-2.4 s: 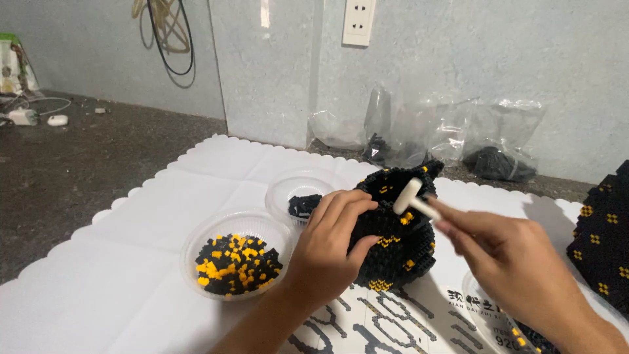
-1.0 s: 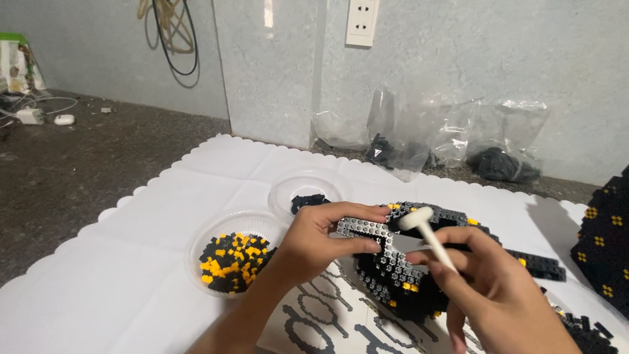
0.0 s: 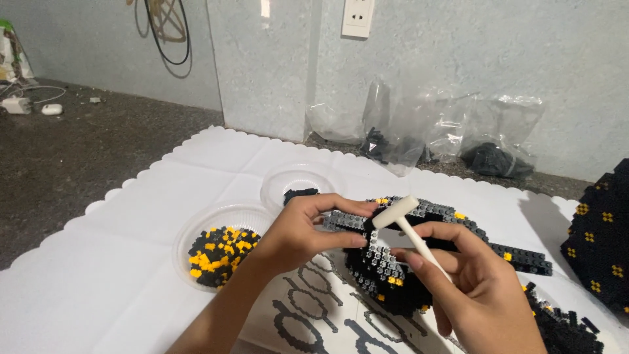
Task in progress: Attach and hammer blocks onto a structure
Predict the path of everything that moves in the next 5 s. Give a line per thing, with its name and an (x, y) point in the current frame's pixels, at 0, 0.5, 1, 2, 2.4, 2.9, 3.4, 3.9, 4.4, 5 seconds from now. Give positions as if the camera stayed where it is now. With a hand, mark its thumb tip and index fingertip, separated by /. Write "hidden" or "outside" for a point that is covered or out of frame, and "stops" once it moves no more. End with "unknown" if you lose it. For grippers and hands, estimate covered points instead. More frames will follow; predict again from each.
small white mallet: (405, 226) (404, 229) (406, 240) (406, 247) (409, 247) (411, 244) (411, 241) (403, 242) outside (534, 263)
left hand: (364, 244)/(371, 215) (366, 244)/(371, 219) (371, 258)/(376, 230) (369, 256)/(379, 229) (368, 257)/(379, 228) (284, 195)/(287, 188) (309, 224)/(314, 207) (315, 175)/(346, 182) (357, 240)/(368, 232) (356, 242)/(370, 233)
right hand: (412, 254)/(407, 237) (410, 258)/(409, 236) (406, 272)/(409, 249) (406, 287)/(409, 257) (406, 287)/(412, 256) (408, 284)/(406, 261) (407, 283)/(406, 255) (399, 281)/(397, 254) outside/(612, 293) (554, 316)/(546, 304)

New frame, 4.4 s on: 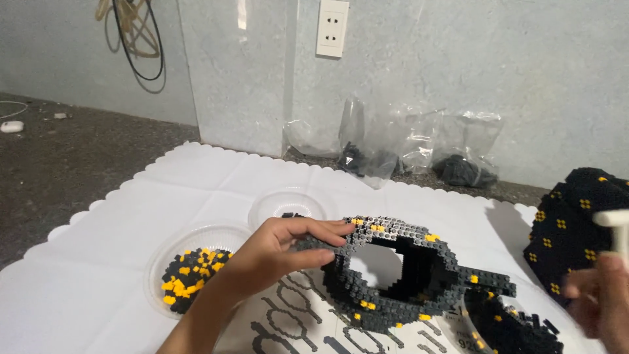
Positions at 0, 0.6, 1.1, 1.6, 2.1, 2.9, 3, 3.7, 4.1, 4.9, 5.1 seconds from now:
small white mallet: (619, 232) (501, 268) (495, 262) (628, 211) (528, 261) (552, 214) (481, 210) (439, 222) (414, 248) (418, 258) (419, 259)
small black block: hidden hidden hidden hidden hidden (480, 273) (413, 266) hidden hidden hidden hidden
left hand: (332, 257)/(343, 248) (331, 259)/(345, 249) (333, 260)/(346, 251) (331, 261)/(344, 251) (333, 264)/(347, 254) (352, 268)/(343, 266) (354, 274)/(346, 262) (366, 286)/(371, 274) (361, 277)/(365, 258) (356, 289)/(372, 285) (357, 290)/(364, 288)
right hand: (610, 253)/(568, 294) (521, 318)/(514, 307) (515, 306)/(525, 299) (554, 270)/(546, 258) (533, 309)/(526, 303) (474, 288)/(488, 279) (415, 277)/(464, 283) (380, 282)/(433, 282) (381, 310)/(387, 306) (379, 304)/(428, 317) (380, 306)/(432, 316)

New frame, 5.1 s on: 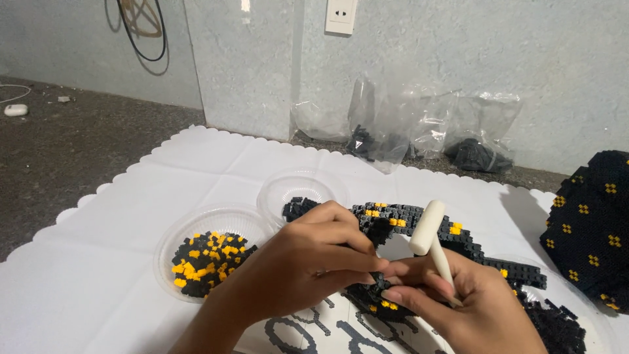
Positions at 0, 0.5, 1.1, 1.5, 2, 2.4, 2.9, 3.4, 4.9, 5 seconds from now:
small white mallet: (434, 243) (434, 245) (432, 245) (431, 245) (429, 245) (426, 247) (424, 245) (423, 247) stops
left hand: (373, 273)/(380, 272) (374, 277)/(366, 285) (372, 275)/(368, 281) (370, 273)/(367, 283) (374, 280)/(365, 289) (372, 279)/(365, 286) (373, 278)/(371, 283) (371, 276)/(364, 283) stops
right hand: (393, 290)/(449, 300) (390, 293)/(383, 277) (391, 289)/(449, 302) (389, 291)/(447, 300) (387, 292)/(435, 306) (386, 292)/(427, 308) (384, 290)/(422, 308) (385, 292)/(433, 309) (387, 291)/(447, 303) (385, 293)/(426, 310)

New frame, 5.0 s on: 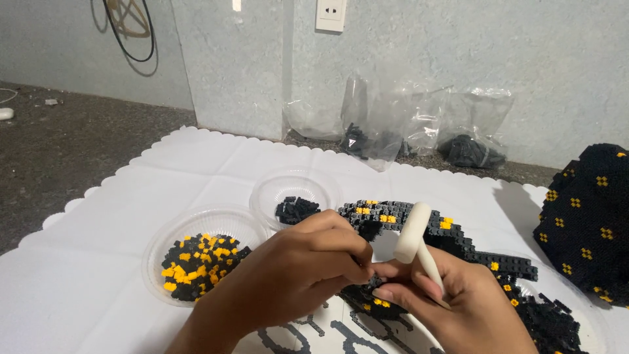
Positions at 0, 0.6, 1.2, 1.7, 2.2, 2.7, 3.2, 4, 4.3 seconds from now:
small white mallet: (421, 248) (421, 246) (602, 169) (435, 244) (483, 184) (416, 249) (409, 255) (424, 241) (432, 253)
left hand: (363, 272)/(359, 283) (367, 278)/(367, 250) (365, 280)/(370, 259) (366, 278)/(372, 259) (368, 276)/(374, 258) (368, 277)/(374, 257) stops
right hand: (380, 291)/(421, 307) (381, 285)/(376, 268) (579, 227)/(590, 230) (485, 270)/(453, 260) (534, 219)/(496, 191) (478, 268)/(438, 248) (471, 279)/(434, 236) (482, 277)/(449, 234) (478, 286)/(443, 248)

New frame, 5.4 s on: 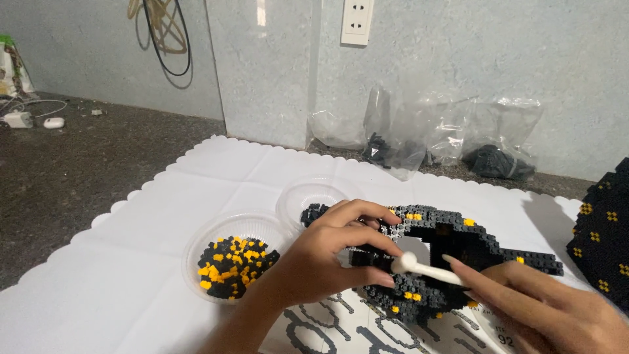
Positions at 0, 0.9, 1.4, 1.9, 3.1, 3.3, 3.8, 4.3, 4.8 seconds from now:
small white mallet: (421, 268) (413, 276) (441, 254) (440, 212) (476, 231) (486, 225) (470, 233) (464, 239) (461, 240)
left hand: (391, 281)/(397, 257) (392, 283)/(398, 259) (391, 281)/(397, 261) (388, 275)/(398, 225) (386, 273)/(394, 238) (387, 273)/(396, 240) (387, 276)/(394, 243) (386, 278)/(393, 254) (387, 278)/(392, 254)
right hand: (493, 304)/(454, 260) (493, 307)/(449, 263) (500, 284)/(469, 261) (453, 236)/(417, 258) (430, 263)/(413, 260) (437, 261)/(457, 284) (434, 267)/(413, 262) (433, 270)/(454, 292) (437, 272)/(455, 290)

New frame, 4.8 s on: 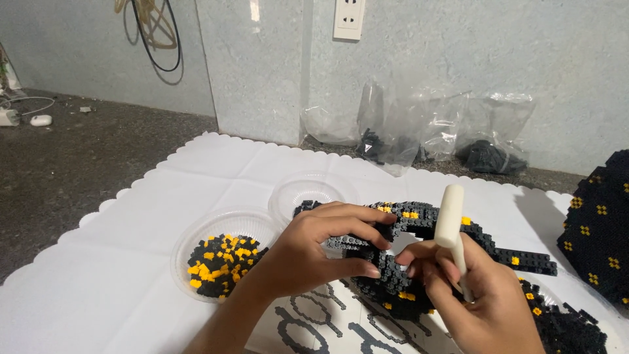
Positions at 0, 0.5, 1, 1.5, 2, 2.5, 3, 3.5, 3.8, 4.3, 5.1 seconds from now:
left hand: (378, 273)/(384, 249) (378, 273)/(383, 249) (378, 273)/(382, 248) (378, 273)/(383, 248) (378, 275)/(383, 249) (379, 275)/(383, 250) (379, 275)/(382, 252) (378, 274)/(382, 249) (378, 274)/(382, 250) (363, 257)/(379, 216) (363, 293)/(356, 182)
right hand: (429, 267)/(446, 284) (415, 277)/(404, 260) (400, 290)/(402, 251) (398, 295)/(400, 248) (399, 300)/(406, 252) (400, 297)/(454, 286) (398, 298)/(405, 256) (397, 299)/(404, 254) (397, 299)/(404, 254) (399, 299)/(404, 253) (394, 290)/(413, 263)

